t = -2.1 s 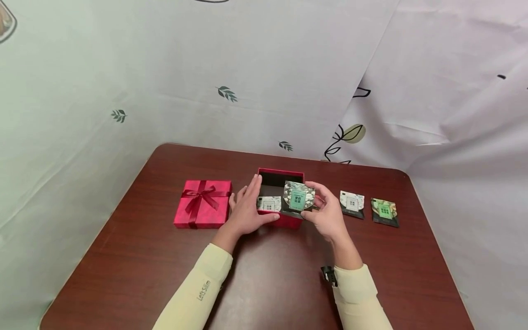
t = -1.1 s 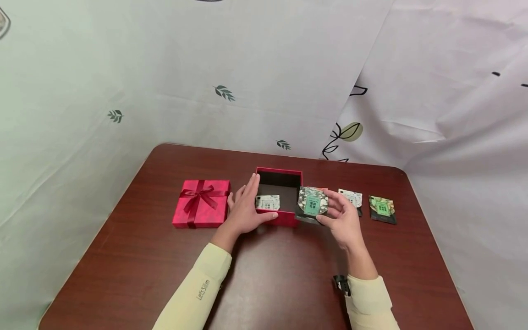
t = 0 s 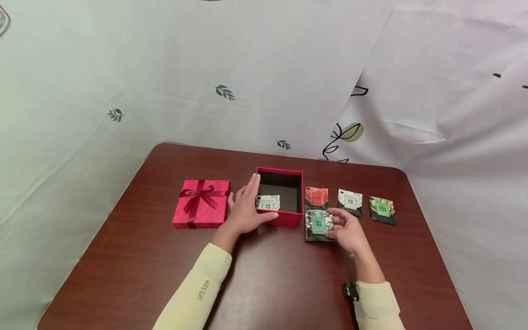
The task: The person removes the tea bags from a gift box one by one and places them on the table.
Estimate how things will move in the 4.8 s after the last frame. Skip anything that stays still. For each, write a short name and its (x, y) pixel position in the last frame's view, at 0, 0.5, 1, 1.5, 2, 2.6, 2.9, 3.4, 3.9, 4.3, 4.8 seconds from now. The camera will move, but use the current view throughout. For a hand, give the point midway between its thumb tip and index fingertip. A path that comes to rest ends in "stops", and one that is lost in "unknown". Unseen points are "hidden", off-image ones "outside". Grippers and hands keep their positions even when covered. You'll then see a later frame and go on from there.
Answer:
right hand: (325, 224) (322, 231) (321, 230) (323, 217) (308, 200) (282, 196) (274, 198) (268, 199) (268, 203) stops

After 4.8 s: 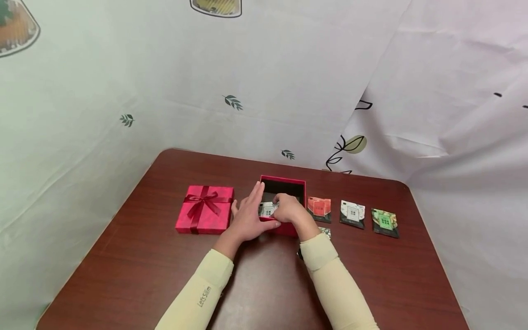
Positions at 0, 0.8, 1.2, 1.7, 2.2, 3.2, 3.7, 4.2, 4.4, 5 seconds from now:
white and black tea bag: (268, 210) (270, 205) (272, 200) (275, 199) (279, 200) (292, 200) (305, 208) (317, 217) (322, 222) (337, 233)
right hand: (268, 212) (267, 204) (271, 198) (277, 198) (282, 201) (296, 205) (309, 212) (321, 223) (327, 227) (344, 236)

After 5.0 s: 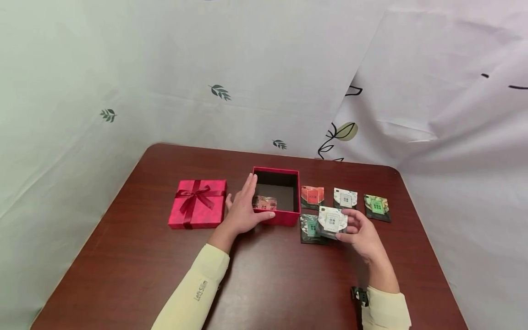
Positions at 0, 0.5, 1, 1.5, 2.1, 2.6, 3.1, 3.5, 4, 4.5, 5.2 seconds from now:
white and black tea bag: (332, 223) (341, 229) (346, 232) stops
right hand: (338, 225) (346, 231) (351, 234) (352, 236) (356, 234) (346, 212) (316, 197) (301, 190) (286, 193) (276, 193) (267, 198)

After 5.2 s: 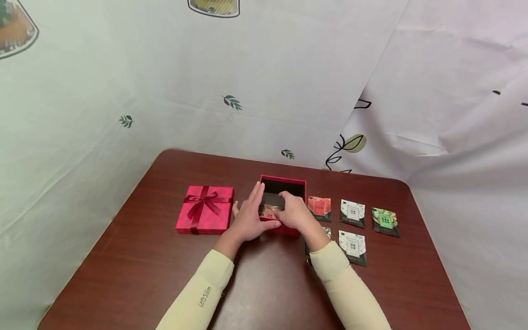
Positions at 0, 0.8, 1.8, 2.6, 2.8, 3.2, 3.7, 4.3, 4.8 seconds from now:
salmon pink and black tea bag: (270, 212) (269, 211) (268, 211) (269, 207) (271, 203) (272, 200) (277, 197) (288, 196) (302, 199)
right hand: (273, 206) (270, 208) (268, 211) (272, 204) (270, 201) (272, 196) (278, 194) (290, 196) (306, 201)

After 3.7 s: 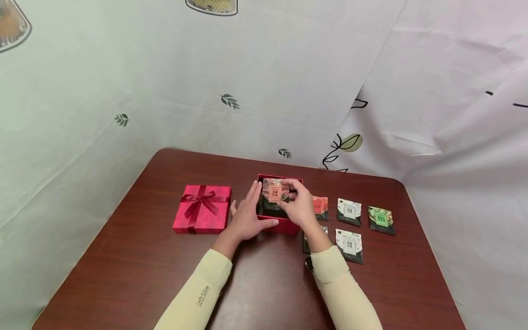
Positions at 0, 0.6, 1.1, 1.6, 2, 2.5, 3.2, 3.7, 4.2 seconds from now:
salmon pink and black tea bag: (275, 196) (286, 196) (300, 198) (321, 204) (342, 212) (369, 223) (384, 243) (384, 249) (384, 253)
right hand: (276, 193) (288, 195) (303, 200) (326, 207) (348, 216) (375, 228) (391, 247) (392, 252) (393, 256)

